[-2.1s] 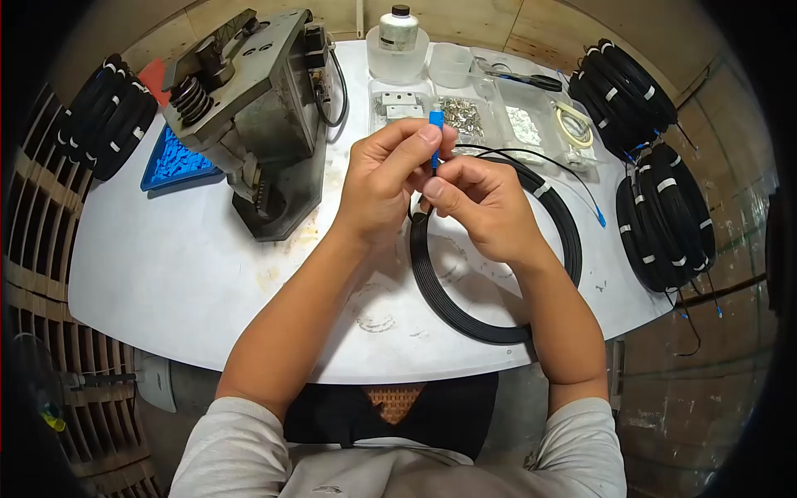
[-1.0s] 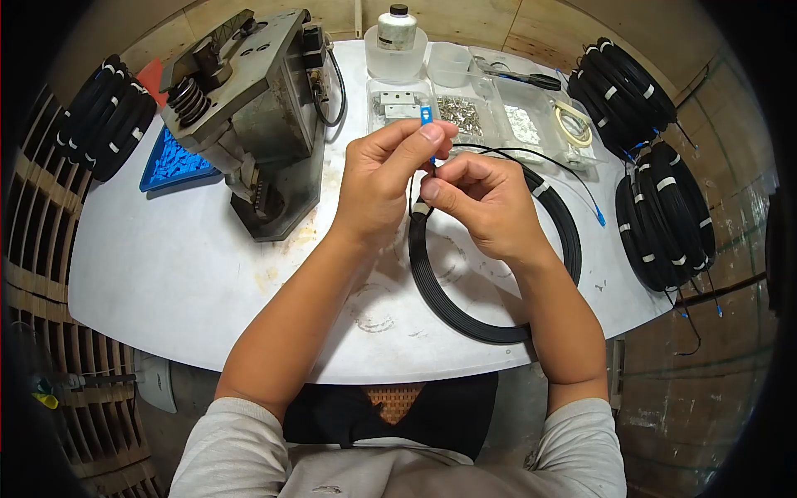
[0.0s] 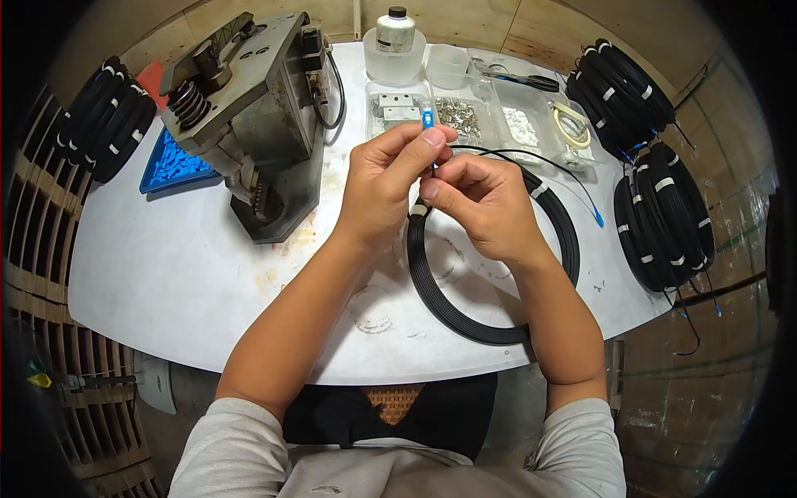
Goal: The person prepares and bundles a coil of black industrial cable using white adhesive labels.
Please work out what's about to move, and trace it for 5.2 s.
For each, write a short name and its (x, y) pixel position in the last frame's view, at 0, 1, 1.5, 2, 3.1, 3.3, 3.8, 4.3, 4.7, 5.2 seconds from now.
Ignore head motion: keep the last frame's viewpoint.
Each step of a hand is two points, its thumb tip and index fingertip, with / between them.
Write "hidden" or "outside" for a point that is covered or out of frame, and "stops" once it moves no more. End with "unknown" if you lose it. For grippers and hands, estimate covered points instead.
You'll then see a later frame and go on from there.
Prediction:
left hand: (431, 131)/(449, 137) (425, 128)/(437, 131) (428, 128)/(436, 135) (428, 130)/(436, 141) (420, 134)/(444, 139) stops

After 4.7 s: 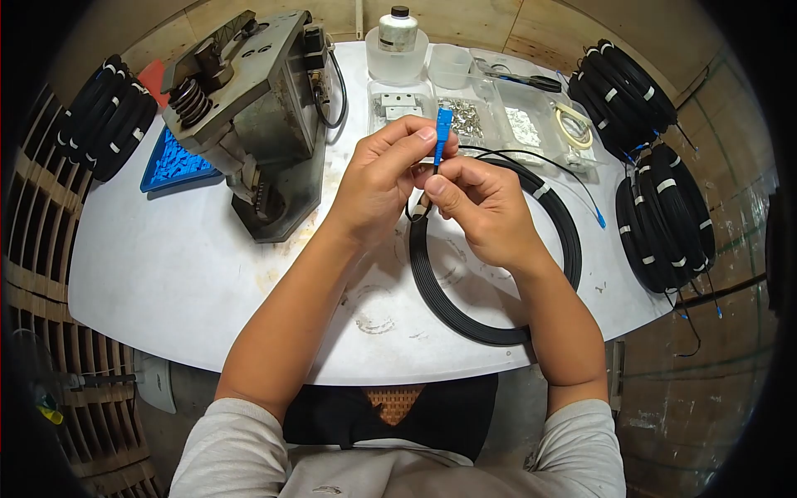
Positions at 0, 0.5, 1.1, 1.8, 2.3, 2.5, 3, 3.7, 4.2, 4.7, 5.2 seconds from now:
left hand: (422, 132)/(442, 138) (423, 131)/(443, 136) (427, 136)/(446, 143) (427, 139)/(446, 142) (427, 136)/(442, 142) (428, 136)/(443, 144) (422, 130)/(438, 135) (422, 135)/(442, 143) (426, 136)/(443, 144) (439, 141)/(441, 147) (439, 139)/(436, 144)

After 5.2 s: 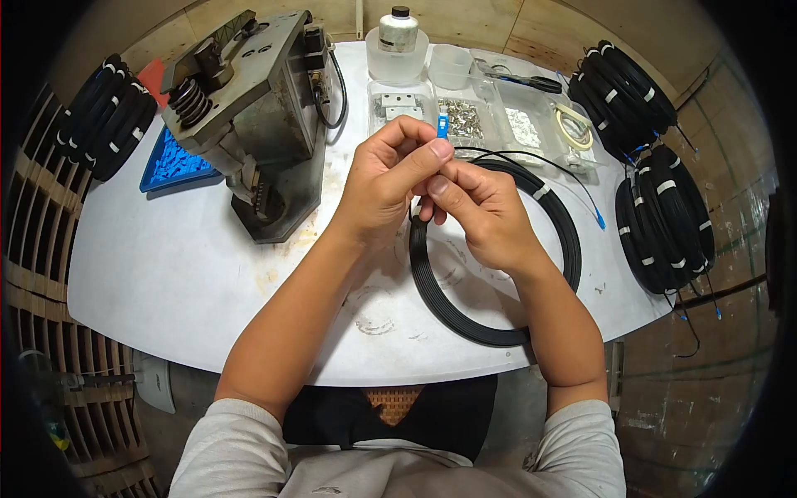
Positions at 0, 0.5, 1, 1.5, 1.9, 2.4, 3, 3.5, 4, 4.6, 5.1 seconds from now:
black cable coil with blue connectors: (496, 253) (495, 253) (496, 252) (496, 252) (496, 252) (495, 252) (496, 256) (500, 266) (504, 265) (499, 249) (536, 198)
left hand: (440, 141)/(437, 146) (425, 134)/(441, 144) (421, 132)/(446, 148) (422, 129)/(451, 146) (423, 132)/(445, 141) (434, 141)/(447, 144) (424, 132)/(435, 142) (457, 170)/(455, 172) (457, 217)/(463, 195) (430, 205)/(417, 190) (465, 145)/(477, 86)
right hand: (430, 182)/(412, 196) (427, 186)/(415, 197) (431, 189)/(422, 193) (424, 193)/(421, 195) (424, 192)/(422, 194) (430, 186)/(424, 190) (468, 150)/(443, 164) (513, 189)/(487, 187) (516, 306)/(518, 306) (565, 269)/(579, 257) (604, 250)/(621, 237)

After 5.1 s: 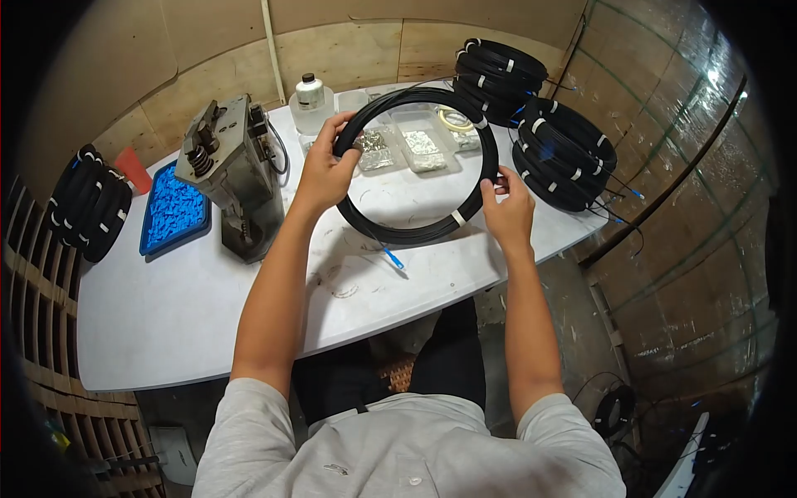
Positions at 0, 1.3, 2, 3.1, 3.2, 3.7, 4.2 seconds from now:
black cable coil with blue connectors: (415, 166) (427, 172) (445, 171) (447, 168) (443, 167) (450, 170) (450, 169)
left hand: (358, 150)/(355, 116) (386, 135)/(378, 125) (380, 157)/(381, 130) (454, 133)/(445, 113) (447, 129)/(439, 111) (461, 130)/(451, 113) (453, 130)/(442, 111)
right hand: (485, 183)/(498, 170) (481, 152)/(480, 145) (489, 143)/(493, 134) (484, 138)/(486, 114) (511, 147)/(517, 127) (506, 167)/(521, 183) (504, 153)/(509, 156)

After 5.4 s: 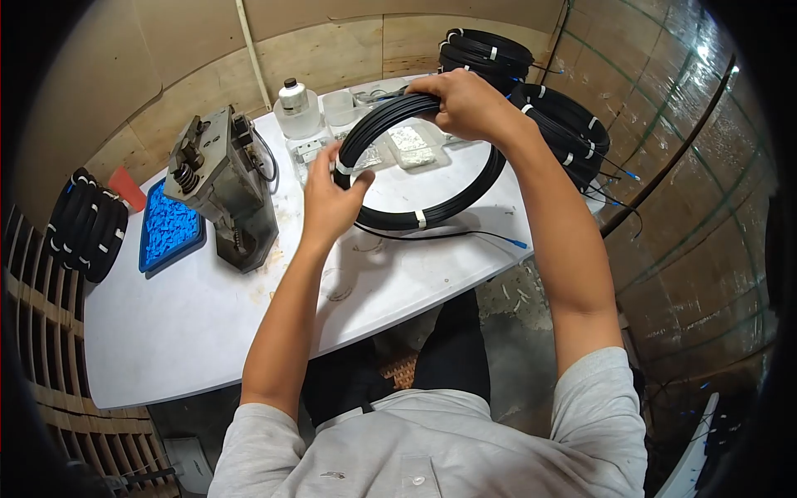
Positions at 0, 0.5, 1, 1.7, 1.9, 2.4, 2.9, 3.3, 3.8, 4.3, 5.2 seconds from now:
black cable coil with blue connectors: (421, 161) (404, 159) (406, 156) (407, 157) (406, 158) (405, 158) (404, 158) (402, 159) (404, 159) (400, 158) (397, 143)
left hand: (360, 169)/(342, 145) (375, 116)/(368, 109) (378, 114)/(363, 115) (348, 156)/(348, 119) (332, 168)/(336, 129) (364, 120)/(379, 90) (373, 124)/(381, 94) (370, 119)/(370, 100) (394, 111)/(392, 94) (376, 114)/(383, 93) (375, 98)/(374, 85)
right hand: (435, 113)/(407, 94) (433, 117)/(427, 91) (428, 119)/(428, 91) (439, 114)/(438, 101) (438, 112)/(436, 100) (427, 123)/(433, 104) (425, 127)/(434, 111) (424, 121)/(433, 108) (432, 123)/(438, 109) (425, 119)/(432, 105) (408, 100)/(411, 84)

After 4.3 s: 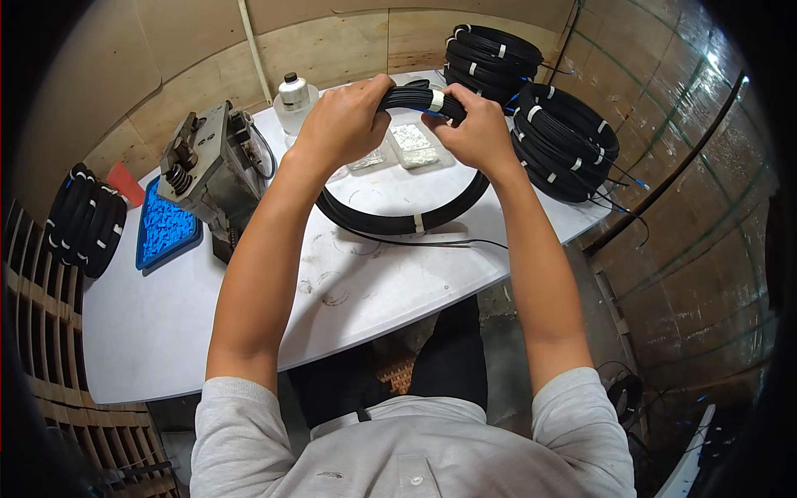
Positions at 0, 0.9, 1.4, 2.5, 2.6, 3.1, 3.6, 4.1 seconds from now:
black cable coil with blue connectors: (401, 161) (398, 144) stops
left hand: (376, 113)/(384, 91) (375, 96)/(375, 82) (382, 101)/(372, 90) (381, 103)/(373, 89) (381, 105)/(371, 91) (375, 102)/(369, 96) (384, 106)/(378, 97) (378, 111)/(371, 100)
right hand: (428, 120)/(436, 105) (411, 99)/(414, 81) (415, 104)/(417, 90) (416, 107)/(418, 97) (411, 107)/(413, 94) (414, 105)/(420, 97) (422, 108)/(424, 100) (418, 111)/(421, 102)

